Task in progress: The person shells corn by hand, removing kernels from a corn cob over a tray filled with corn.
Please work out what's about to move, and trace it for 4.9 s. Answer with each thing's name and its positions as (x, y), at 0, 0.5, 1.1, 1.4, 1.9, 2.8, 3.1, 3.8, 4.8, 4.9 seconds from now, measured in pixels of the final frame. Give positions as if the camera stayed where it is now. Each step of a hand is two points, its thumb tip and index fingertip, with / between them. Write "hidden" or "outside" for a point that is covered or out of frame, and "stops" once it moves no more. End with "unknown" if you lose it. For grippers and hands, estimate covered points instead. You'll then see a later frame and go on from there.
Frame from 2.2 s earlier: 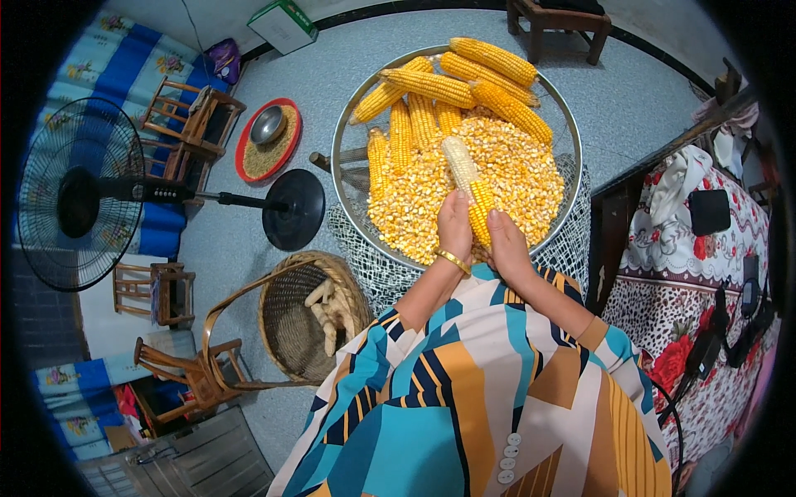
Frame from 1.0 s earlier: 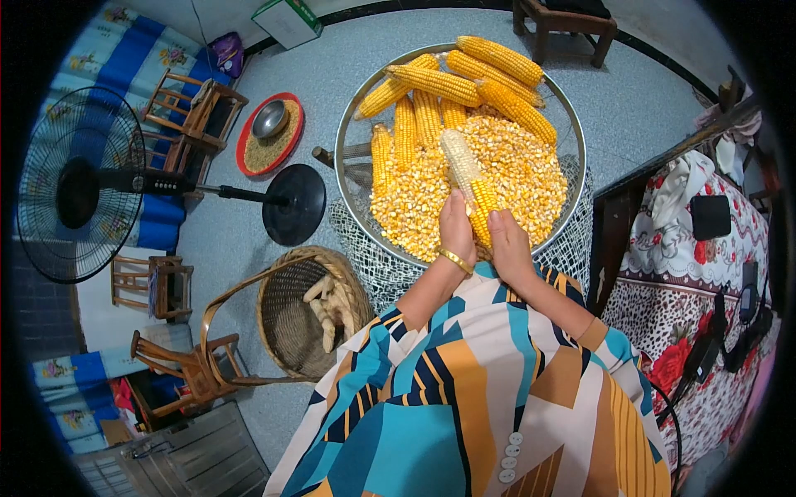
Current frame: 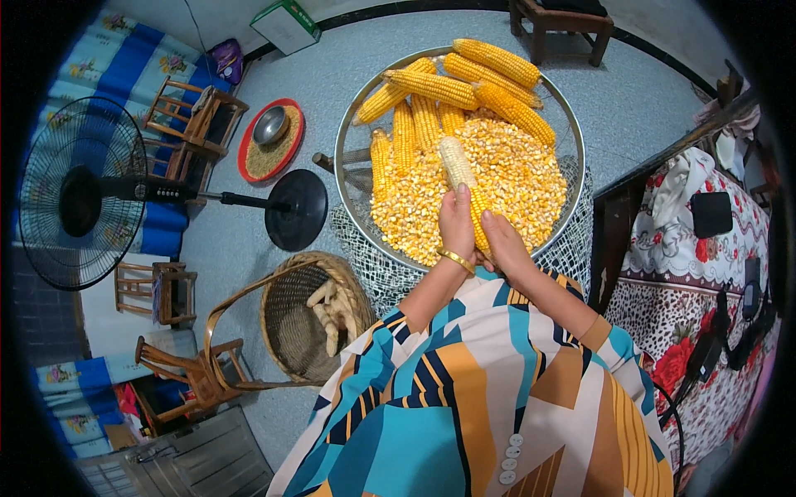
partly shelled corn cob: (466, 191) (473, 189) (485, 185) (475, 185) (472, 187) (476, 189) (468, 192) (466, 192) (470, 209) (476, 215)
left hand: (459, 185)/(472, 194) (455, 187)/(474, 192) (465, 193)/(483, 197) (458, 180)/(480, 184) (457, 187)/(478, 193) (472, 195)/(470, 185) (447, 189)/(467, 187) (460, 192)/(474, 197) (465, 219)/(476, 177) (479, 233)/(492, 196)
right hand: (487, 213)/(485, 232) (494, 212)/(487, 231) (499, 210)/(490, 230) (494, 214)/(493, 226) (492, 215)/(491, 218) (495, 214)/(494, 227) (489, 216)/(493, 228) (485, 218)/(495, 225) (504, 204)/(507, 227) (503, 211)/(513, 227)

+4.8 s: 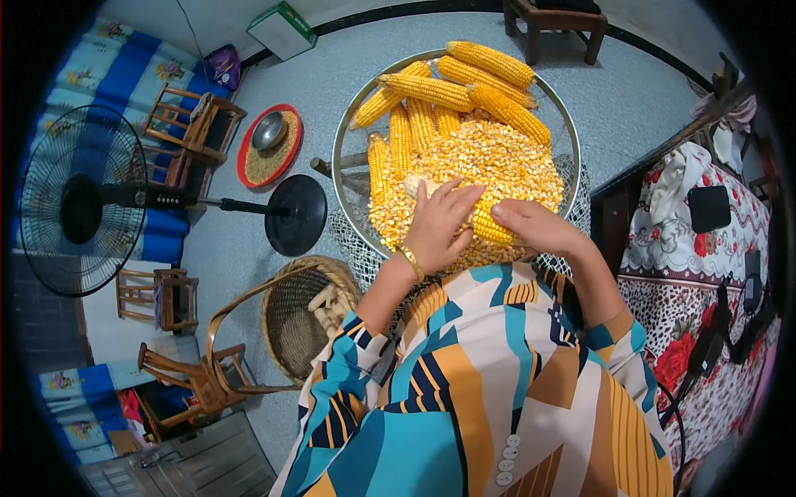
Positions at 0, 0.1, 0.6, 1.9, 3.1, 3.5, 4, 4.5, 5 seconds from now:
partly shelled corn cob: (463, 211) (469, 217) (477, 237) (467, 204) (461, 202) (463, 201) (468, 200) stops
left hand: (459, 222)/(468, 179) (473, 235)/(485, 197) (470, 227)/(470, 217) (476, 253)/(486, 242) (465, 252)/(476, 244) (467, 251)/(477, 244) (477, 252)/(485, 241) (481, 253)/(483, 240) (484, 253)/(484, 242)
right hand: (497, 205)/(502, 227) (496, 212)/(507, 228) (500, 214)/(505, 229) (492, 181)/(453, 191) (471, 198)/(453, 196) (477, 191)/(455, 190) (478, 188)/(460, 193) (481, 193)/(463, 189) (484, 193)/(466, 190)

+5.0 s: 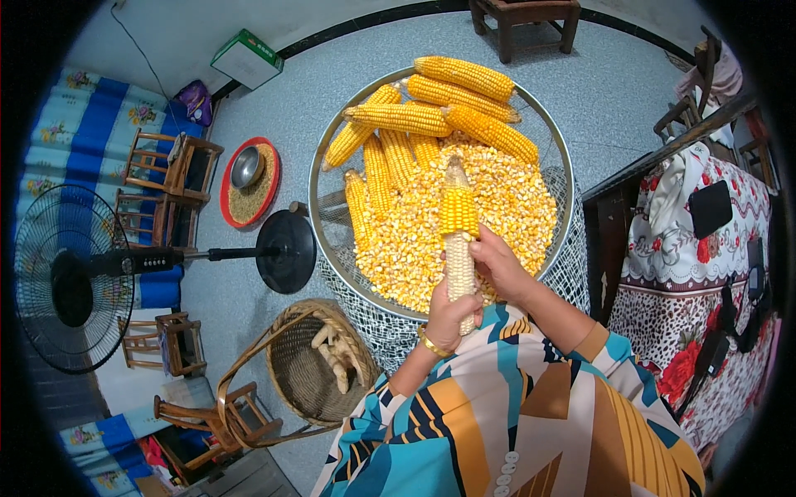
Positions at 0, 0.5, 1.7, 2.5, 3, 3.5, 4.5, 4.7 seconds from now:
left hand: (479, 296)/(478, 283) (484, 303)/(483, 290) (484, 302)/(480, 291) (480, 297)/(474, 281) (484, 297)/(478, 285) (482, 297)/(472, 280) (484, 300)/(475, 273) (481, 295)/(469, 268)

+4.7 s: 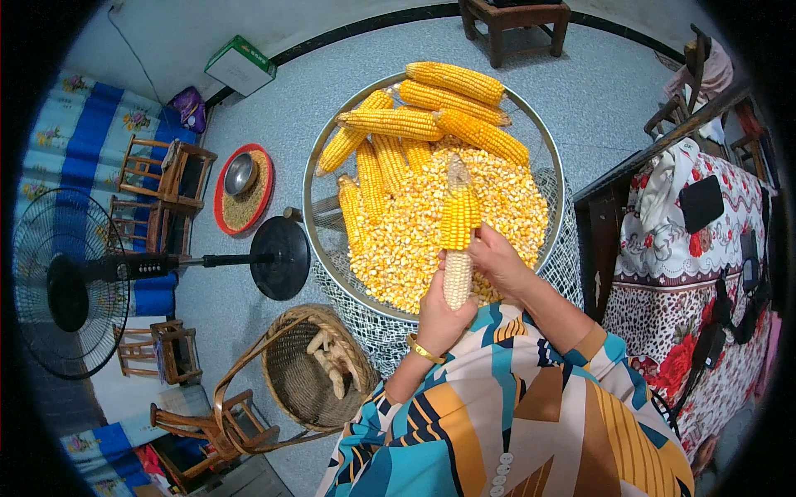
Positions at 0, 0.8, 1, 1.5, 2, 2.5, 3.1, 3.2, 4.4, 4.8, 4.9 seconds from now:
left hand: (474, 295)/(461, 269) (477, 301)/(468, 276) (473, 296)/(461, 267) (475, 298)/(463, 272) (479, 300)/(469, 274) (478, 298)/(462, 270) (474, 290)/(461, 274) (478, 298)/(471, 282) (476, 306)/(473, 290) stops
right hand: (464, 243)/(453, 229) (466, 241)/(457, 230) (468, 235)/(456, 226) (472, 228)/(458, 226) (473, 228)/(456, 226) (476, 226)/(457, 228) (468, 234)/(455, 221) stops

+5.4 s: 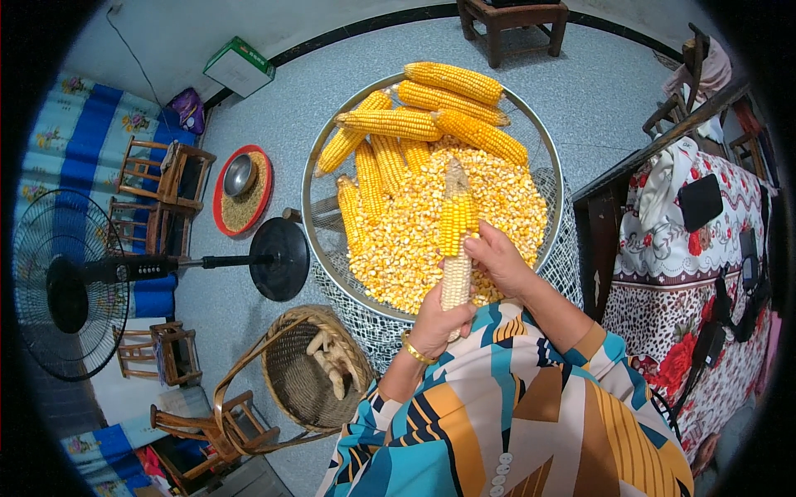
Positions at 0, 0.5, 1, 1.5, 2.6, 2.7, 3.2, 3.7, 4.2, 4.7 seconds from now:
left hand: (475, 307)/(470, 289) (475, 307)/(470, 290) (474, 308)/(469, 289) (471, 297)/(463, 283) (468, 297)/(455, 270) (470, 298)/(459, 274) (469, 298)/(460, 281) (471, 300)/(465, 278) (465, 295)/(454, 280) (470, 298)/(462, 281)
right hand: (464, 237)/(451, 227) (469, 233)/(454, 227) (465, 235)/(452, 229) (466, 232)/(454, 221) (459, 242)/(453, 260) (457, 243)/(455, 261) (458, 236)/(450, 252) (465, 228)/(452, 241) (460, 230)/(453, 221) (465, 233)/(451, 233)

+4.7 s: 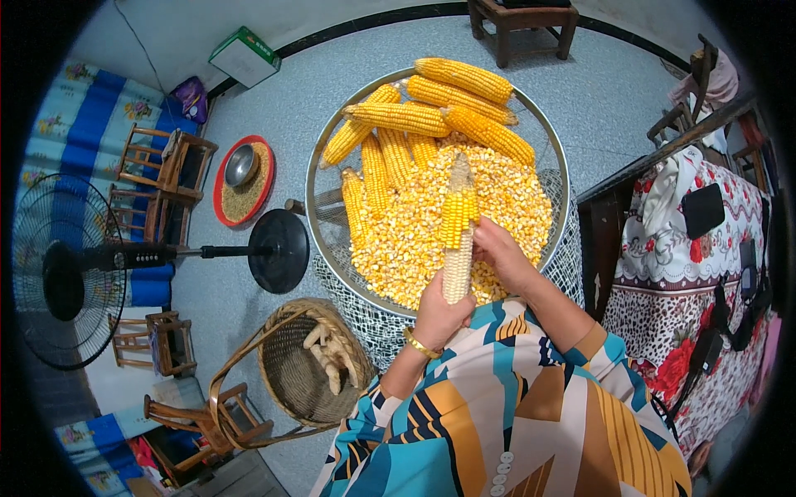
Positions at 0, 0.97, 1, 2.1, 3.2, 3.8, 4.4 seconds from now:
right hand: (473, 230)/(458, 229) (471, 229)/(459, 226) (470, 230)/(458, 226) (481, 226)/(460, 225) (461, 241)/(451, 237) (464, 236)/(452, 242) (467, 233)/(452, 243)

